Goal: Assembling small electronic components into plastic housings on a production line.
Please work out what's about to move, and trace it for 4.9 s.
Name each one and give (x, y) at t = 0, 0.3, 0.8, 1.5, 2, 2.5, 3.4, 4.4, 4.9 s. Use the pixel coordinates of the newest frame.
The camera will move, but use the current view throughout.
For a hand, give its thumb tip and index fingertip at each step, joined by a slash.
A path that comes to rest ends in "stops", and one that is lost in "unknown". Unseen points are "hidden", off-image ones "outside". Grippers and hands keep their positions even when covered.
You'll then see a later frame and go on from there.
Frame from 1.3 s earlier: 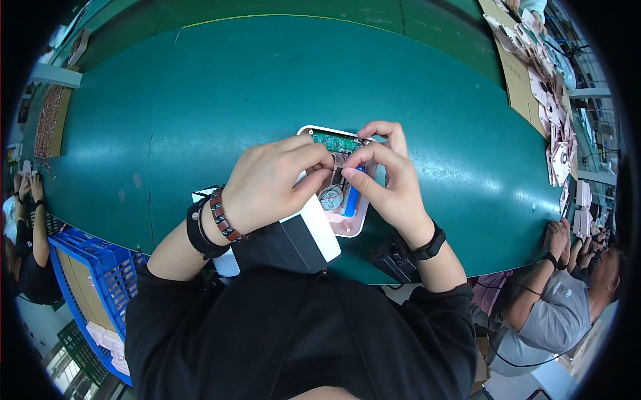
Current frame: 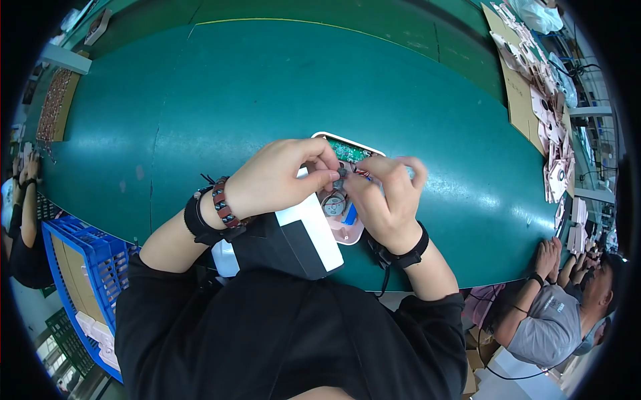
small black tape strip: (340, 178) (340, 179) (346, 178) (351, 174) (350, 168) (347, 172) hidden (344, 182) hidden
left hand: (330, 174)/(329, 170) (332, 177)/(334, 176) (332, 178)/(336, 176) (338, 177)/(340, 174) (338, 178)/(334, 169) (334, 175)/(324, 170) (343, 176)/(332, 176) (329, 180)/(331, 178) (324, 169)/(327, 172)

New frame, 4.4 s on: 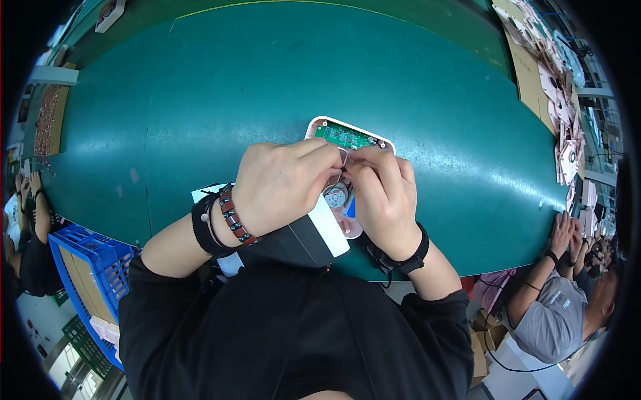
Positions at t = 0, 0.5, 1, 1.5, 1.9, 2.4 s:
pink plastic housing with circuit board and battery: (345, 177) (340, 174) (338, 174) (433, 150) (550, 185) (550, 185)
white backing sheet with black tape strips: (288, 238) (289, 236) (282, 239) (218, 235) (294, 159) (286, 143)
left hand: (327, 168)/(328, 166) (321, 157)/(324, 160) (323, 158)/(320, 153) (164, 110)/(178, 120) (275, 29)/(275, 40) (266, 84)/(274, 81)
right hand: (355, 175)/(351, 170) (351, 164)/(348, 162) (355, 163)/(355, 149) (389, 173)/(386, 153) (376, 106)/(391, 45) (319, 81)/(315, 57)

